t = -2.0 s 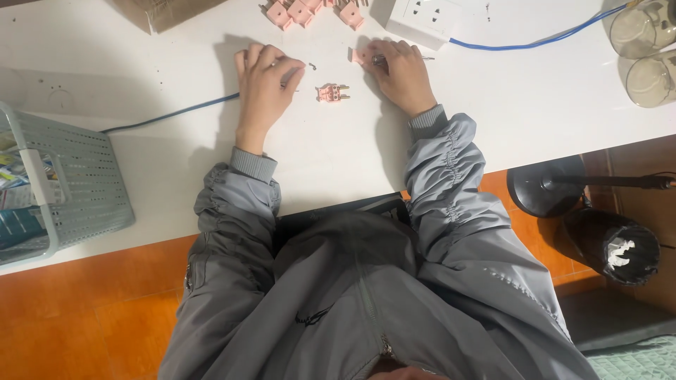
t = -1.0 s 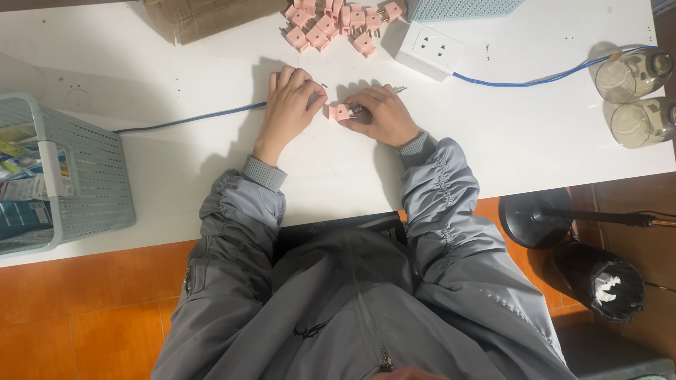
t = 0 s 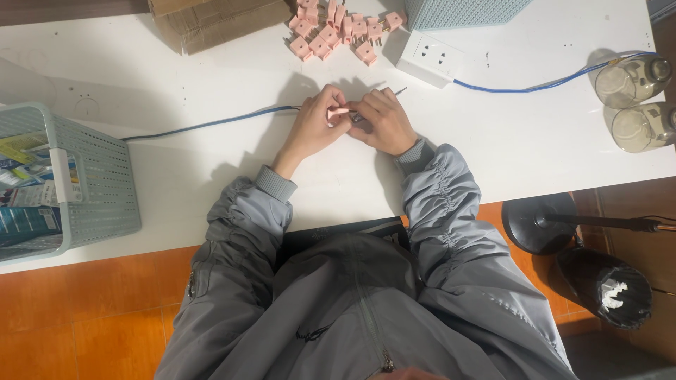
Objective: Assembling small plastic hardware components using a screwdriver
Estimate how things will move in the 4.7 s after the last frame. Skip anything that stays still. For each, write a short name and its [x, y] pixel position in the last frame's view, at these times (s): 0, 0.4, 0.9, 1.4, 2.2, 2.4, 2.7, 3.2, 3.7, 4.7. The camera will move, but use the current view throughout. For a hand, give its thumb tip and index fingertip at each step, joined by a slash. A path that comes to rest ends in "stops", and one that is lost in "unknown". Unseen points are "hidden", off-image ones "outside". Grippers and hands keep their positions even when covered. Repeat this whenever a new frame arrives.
clear-handled screwdriver: [370, 110] [372, 106] [368, 109] [357, 90] [362, 84] [353, 94] [346, 92] [356, 84] stops
pink plug body with prongs: [338, 114] [348, 109] [303, 64] [326, 78] [319, 72] [291, 55] [299, 58] [335, 73] stops
pink plug cover: [338, 111] [345, 108] [303, 64] [326, 78] [319, 72] [291, 55] [299, 58] [334, 74] stops
left hand: [351, 120]/[342, 104] [342, 104]/[341, 94] [297, 67]/[300, 52] [326, 85]/[325, 68] [319, 82]/[317, 62] [284, 69]/[284, 49] [298, 68]/[299, 59] [333, 87]/[339, 78] [329, 83]/[340, 79] [328, 82]/[335, 76]
right hand: [342, 123]/[347, 107] [341, 121]/[346, 101] [345, 112]/[346, 108] [339, 87]/[336, 84] [339, 78]/[342, 62] [330, 94]/[335, 86] [321, 94]/[326, 91] [339, 80]/[333, 77] stops

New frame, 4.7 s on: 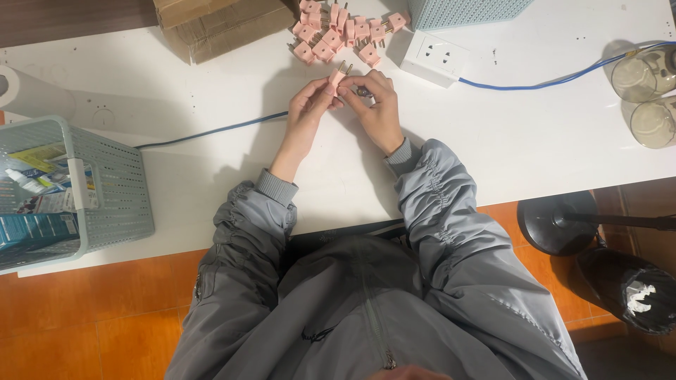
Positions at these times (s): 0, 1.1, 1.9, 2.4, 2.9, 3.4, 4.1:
pink plug body with prongs: [336, 79] [307, 65] [320, 70] stops
pink plug cover: [336, 79] [307, 65] [320, 70] stops
left hand: [332, 88]/[339, 81] [299, 73]/[307, 64] [318, 83]/[315, 72] stops
right hand: [339, 89]/[341, 84] [358, 88]/[358, 79] [358, 86]/[355, 81] [358, 86]/[352, 81] [351, 95]/[362, 85] [354, 96]/[364, 87] [354, 90]/[355, 86]

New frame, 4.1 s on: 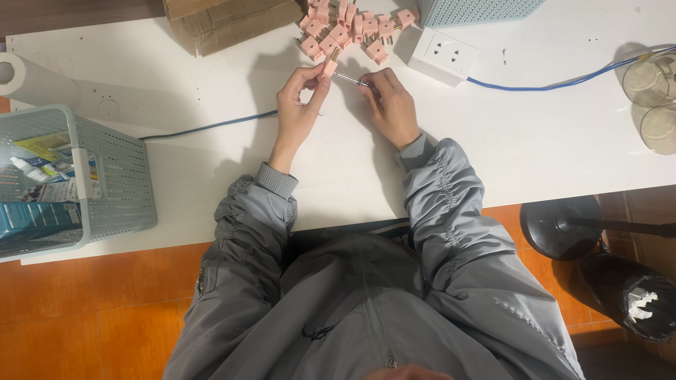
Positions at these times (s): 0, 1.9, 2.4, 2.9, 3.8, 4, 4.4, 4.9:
clear-handled screwdriver: [361, 83] hidden hidden hidden [389, 97] stops
blue cable with stripped end: [222, 123] [222, 123] [222, 123] [222, 123] [240, 125] stops
left hand: [326, 78]/[325, 70] [247, 67]/[223, 50] [242, 69]/[213, 54] [256, 63]/[244, 51] [345, 104]/[340, 107] [349, 103]/[346, 106] [356, 108]/[354, 106] [360, 106]/[354, 111]

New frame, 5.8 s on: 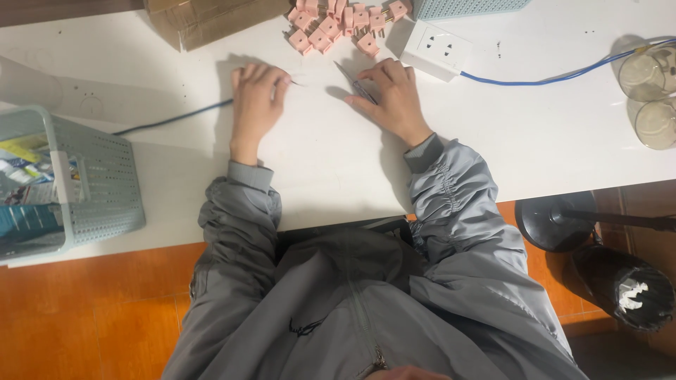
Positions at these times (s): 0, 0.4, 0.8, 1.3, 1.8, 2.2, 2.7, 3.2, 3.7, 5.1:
clear-handled screwdriver: [358, 87] [367, 71] [405, 61] [371, 76] [368, 78] [360, 85] [346, 98] [344, 105] [346, 102] [348, 97]
pink plug body with prongs: [299, 41] [302, 43] [332, 90] [338, 96] [344, 102] [345, 104] [336, 114] stops
pink plug cover: [299, 41] [302, 43] [332, 90] [338, 96] [344, 102] [345, 104] [336, 114] stops
left hand: [287, 78]/[286, 85] [301, 56]/[293, 32] [342, 106]/[334, 91] [339, 105]/[340, 87] [349, 112]/[343, 98] [349, 114]/[342, 100] [347, 123]/[337, 111] [339, 125]/[332, 115] stops
right hand: [347, 100]/[361, 77] [373, 80]/[377, 75] [392, 59]/[401, 58] [373, 80]/[385, 51] [369, 82]/[377, 55] [359, 90]/[362, 68] [338, 106]/[337, 86] [343, 104]/[328, 90] [338, 106]/[333, 86] [344, 101]/[342, 81]

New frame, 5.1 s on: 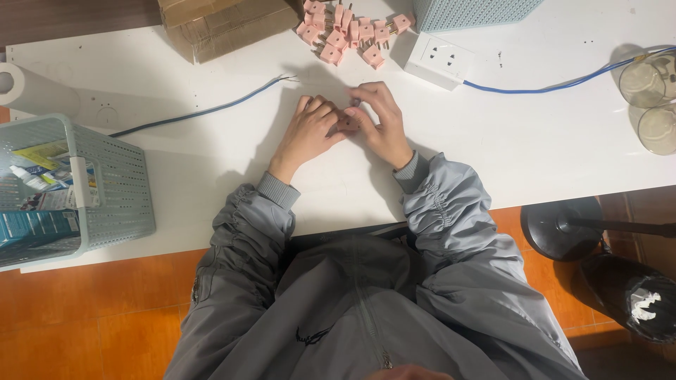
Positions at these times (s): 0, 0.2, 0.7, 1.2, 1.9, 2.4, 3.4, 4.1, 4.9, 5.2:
clear-handled screwdriver: [354, 103] [353, 108] [353, 103] [354, 101] [351, 101] [350, 107] [389, 89] [378, 135] [360, 114] [365, 107]
pink plug body with prongs: [344, 123] [342, 124] [344, 123] [346, 122] [345, 122] [341, 124] [349, 118] [309, 82] [276, 74] [310, 93]
pink plug cover: [344, 123] [342, 124] [344, 123] [346, 122] [345, 122] [341, 124] [347, 118] [306, 83] [271, 76] [304, 93]
left hand: [347, 133]/[337, 123] [347, 133]/[338, 124] [346, 132]/[337, 124] [346, 133]/[338, 124] [347, 133]/[338, 126] [347, 133]/[337, 129] [343, 118]/[347, 112] [292, 78]/[289, 64] [256, 68]/[252, 54] [296, 81]/[299, 72]
right hand: [350, 108]/[348, 89] [347, 110]/[345, 91] [347, 109]/[345, 87] [355, 106]/[348, 85] [353, 107]/[347, 84] [347, 112]/[343, 92] [391, 93]/[383, 74] [351, 133]/[348, 128] [340, 107]/[333, 100] [345, 102]/[343, 81]

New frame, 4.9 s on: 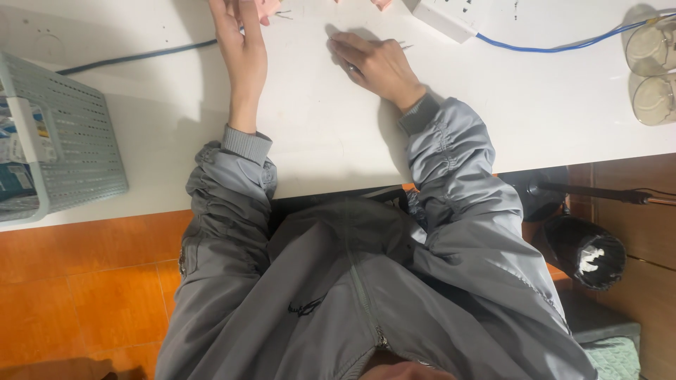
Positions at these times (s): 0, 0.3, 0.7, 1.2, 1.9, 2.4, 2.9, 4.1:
clear-handled screwdriver: [362, 64] [370, 57] [372, 75] [371, 79] [400, 26] [386, 41] hidden [394, 31]
blue cable with stripped end: [164, 52] [164, 52] [164, 52] [164, 52] [164, 52] [164, 52] [164, 52] [184, 56]
pink plug body with prongs: [268, 6] [309, 34] [346, 71] [344, 78] stops
pink plug cover: [268, 6] [309, 32] [350, 69] [350, 75] [387, 37] [400, 32] stops
left hand: outside [293, 18]/[297, 7] [339, 61]/[341, 50] [292, 16]/[293, 10] [351, 82]/[347, 70] [353, 78]/[348, 71] [355, 46]/[350, 22] [279, 13]/outside
right hand: [340, 55]/[333, 45] [347, 49]/[347, 22] [342, 84]/[348, 60] [344, 86]/[342, 68] [397, 41]/[398, 23] [397, 23]/[392, 34] [426, 2]/[434, 9] [380, 36]/[372, 33]

